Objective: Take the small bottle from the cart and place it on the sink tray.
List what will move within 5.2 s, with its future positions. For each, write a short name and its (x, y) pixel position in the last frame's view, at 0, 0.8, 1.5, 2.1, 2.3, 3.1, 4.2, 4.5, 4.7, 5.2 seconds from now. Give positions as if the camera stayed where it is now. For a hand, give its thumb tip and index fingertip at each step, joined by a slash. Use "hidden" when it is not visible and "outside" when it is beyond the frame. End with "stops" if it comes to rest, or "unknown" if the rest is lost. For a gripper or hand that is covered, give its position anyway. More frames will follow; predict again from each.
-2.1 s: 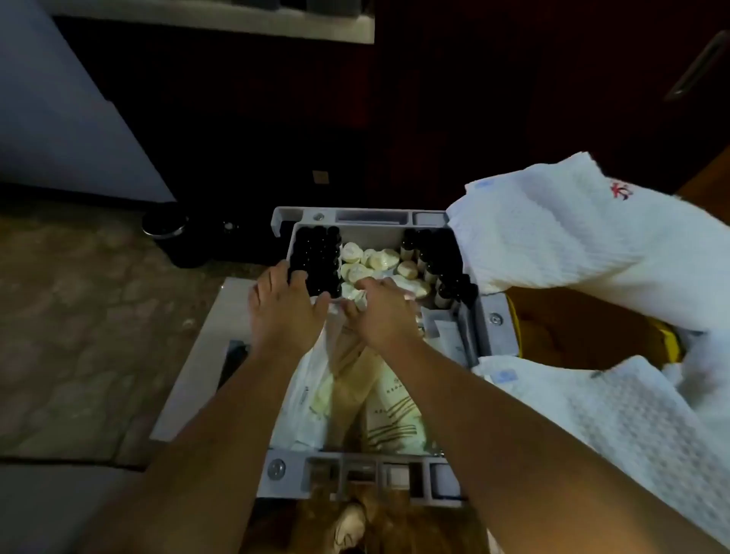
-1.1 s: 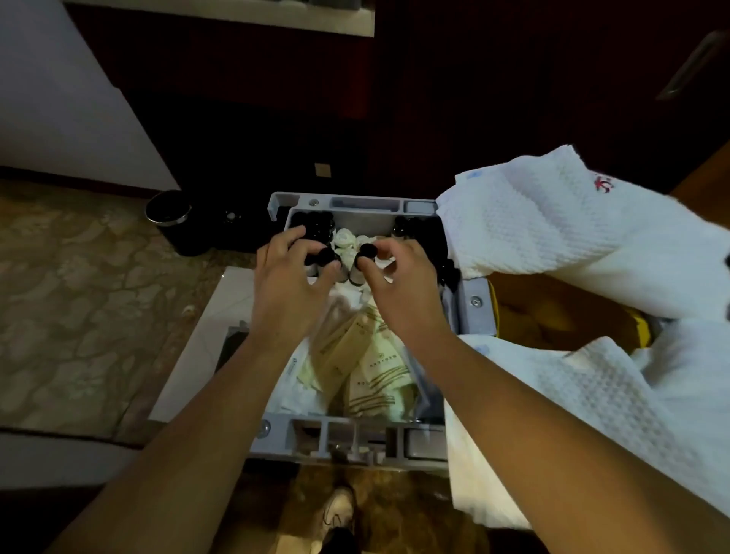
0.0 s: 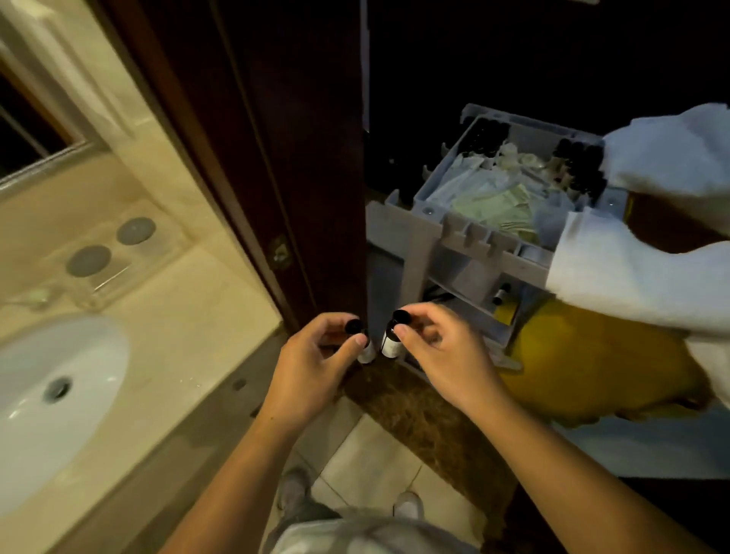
small black-capped bottle: (360, 340) outside outside (22, 230) (37, 233) (50, 238) stops
small black-capped bottle: (395, 334) (11, 339) (6, 258) (53, 215) (60, 216) (66, 222) stops
left hand: (364, 338)/(363, 322) outside outside (29, 229)/(21, 225) (44, 232)/(36, 228) (59, 242)/(49, 234) (48, 303)/(44, 290) (78, 332)/(87, 307) (121, 347)/(130, 314) (294, 347)/(294, 310)
right hand: (398, 329)/(396, 313) (34, 329)/(26, 321) (25, 257)/(16, 248) (63, 218)/(61, 211) (68, 219)/(68, 211) (71, 233)/(74, 223) (69, 285)/(100, 257) (83, 323)/(129, 287) (128, 343)/(175, 306) (307, 333)/(342, 298)

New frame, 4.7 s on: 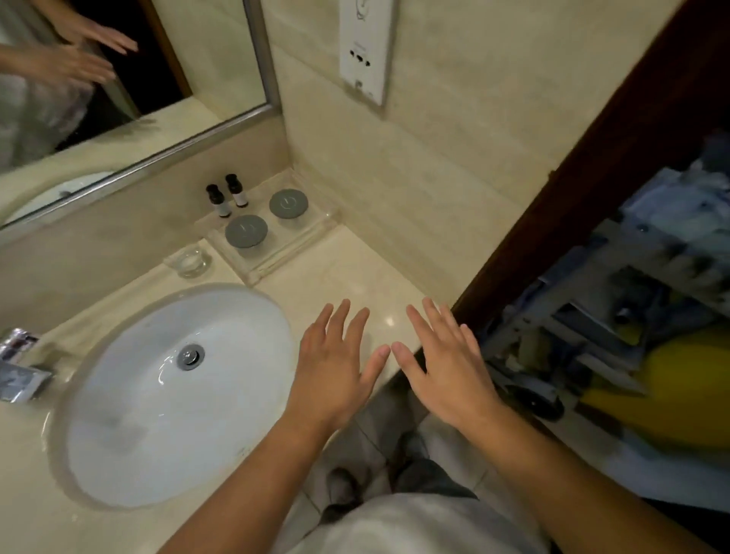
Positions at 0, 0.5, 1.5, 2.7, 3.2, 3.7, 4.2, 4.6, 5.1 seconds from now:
small black-capped bottle: hidden hidden hidden outside outside outside outside outside (669, 374)
left hand: (385, 344)/(365, 305) (586, 375)/(549, 327) outside outside outside outside outside outside (675, 370)/(674, 343)
right hand: (398, 342)/(410, 302) (609, 363)/(613, 323) outside outside outside outside outside outside (714, 381)/outside

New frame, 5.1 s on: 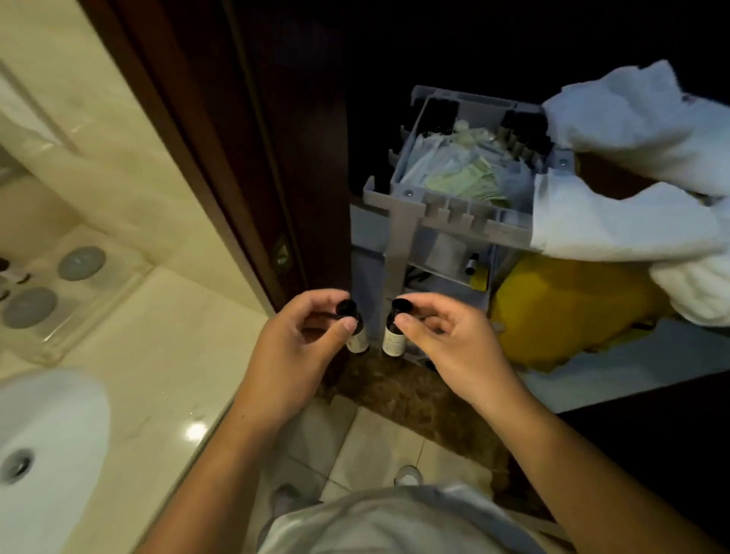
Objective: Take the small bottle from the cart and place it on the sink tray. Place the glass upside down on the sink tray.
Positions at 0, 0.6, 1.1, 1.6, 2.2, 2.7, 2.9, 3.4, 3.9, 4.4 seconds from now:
small black-capped bottle: (351, 326) (65, 392) outside outside (10, 249) (19, 253) stops
small black-capped bottle: (397, 327) (112, 379) (35, 333) (26, 254) (46, 228) (48, 231) (46, 234) stops
left hand: (352, 320)/(349, 296) (42, 388)/(35, 366) outside outside outside (3, 243)/outside (0, 242)/outside (1, 241)/outside outside outside
right hand: (399, 316)/(399, 298) (111, 367)/(107, 353) (38, 327)/(23, 317) (28, 253)/(13, 238) (44, 226)/(40, 216) (47, 233)/(43, 220) (46, 237)/(42, 224) (42, 240)/(40, 227) (54, 243)/(56, 227) outside

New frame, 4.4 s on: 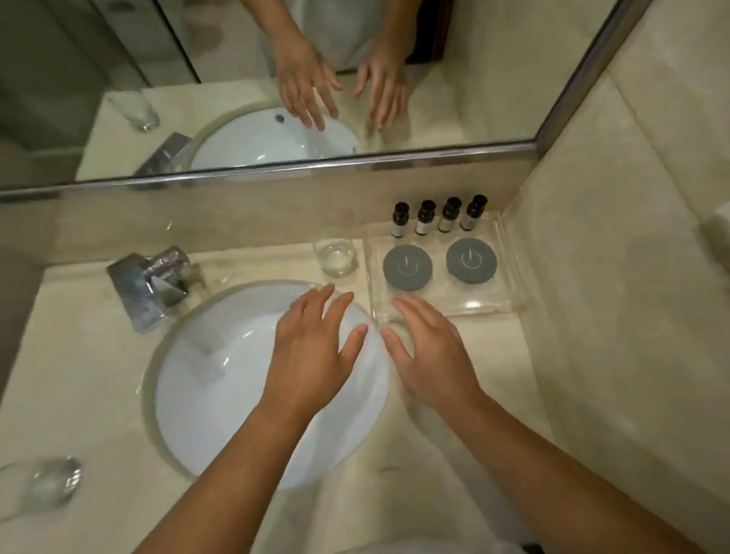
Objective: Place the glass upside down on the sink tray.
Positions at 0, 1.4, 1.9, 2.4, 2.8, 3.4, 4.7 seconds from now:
clear drinking glass: (40, 484) outside outside (193, 443) (349, 375) (459, 291) (472, 247)
left hand: (360, 324)/(346, 297) outside outside/(10, 505) (176, 427)/(221, 418) (366, 382)/(343, 345) (470, 308)/(445, 261) (452, 278)/(435, 240)
right hand: (386, 326)/(394, 296) (7, 529)/outside outside/(8, 454) (227, 421)/(249, 383) (355, 416)/(380, 338) (436, 313)/(469, 272) (467, 273)/(509, 246)

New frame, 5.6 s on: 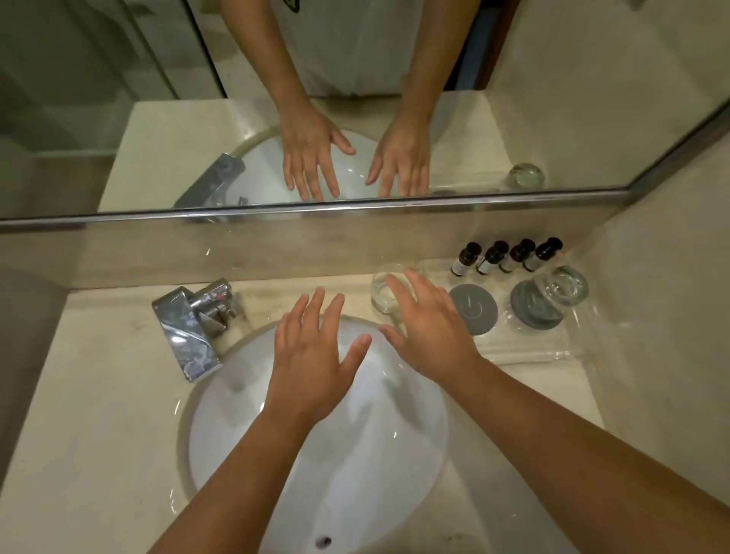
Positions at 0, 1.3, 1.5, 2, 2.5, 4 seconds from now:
clear drinking glass: (390, 292) (417, 337) (432, 341) (481, 335) (485, 296) (529, 383)
left hand: (363, 336)/(338, 298) (410, 340)/(392, 320) (427, 343)/(412, 320) (493, 357)/(480, 305) (484, 322)/(469, 284) outside/(521, 478)
right hand: (379, 322)/(389, 273) (449, 328)/(427, 319) (465, 339)/(443, 331) (469, 367)/(485, 311) (461, 320)/(487, 281) outside/(622, 516)

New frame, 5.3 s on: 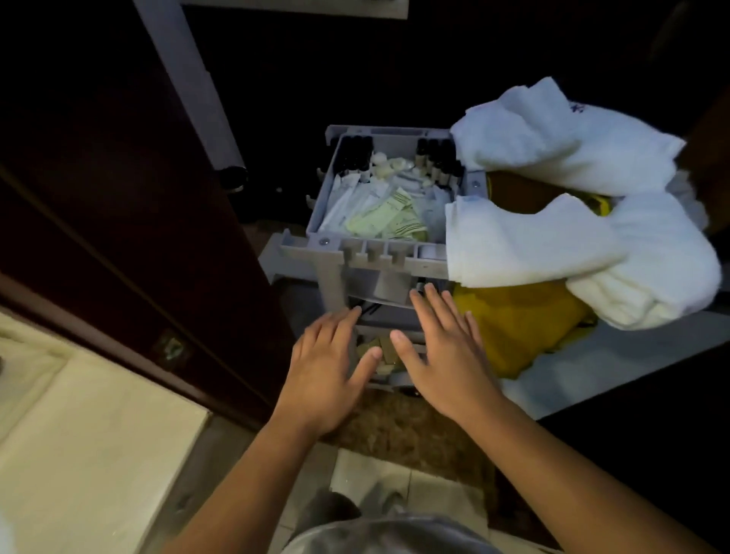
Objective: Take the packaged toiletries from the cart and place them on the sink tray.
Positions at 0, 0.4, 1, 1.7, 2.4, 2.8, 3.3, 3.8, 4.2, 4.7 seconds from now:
long white toiletry packets: hidden hidden (358, 208) (358, 208) (401, 198) (413, 253) (397, 333) (323, 387) (242, 430) (92, 509)
left hand: (377, 347)/(357, 303) (372, 264)/(355, 238) (352, 217)/(339, 202) (343, 211)/(340, 185) (370, 200)/(377, 172) (393, 262)/(403, 219) (352, 328)/(360, 321) (259, 407)/(275, 400) (154, 457)/(175, 448) outside
right hand: (397, 328)/(414, 286) (389, 263)/(401, 231) (367, 209)/(369, 200) (359, 209)/(353, 193) (434, 148)/(424, 162) (438, 214)/(445, 207) (446, 283)/(439, 283) (369, 352)/(357, 325) (277, 395)/(268, 371) (114, 472)/(93, 436)

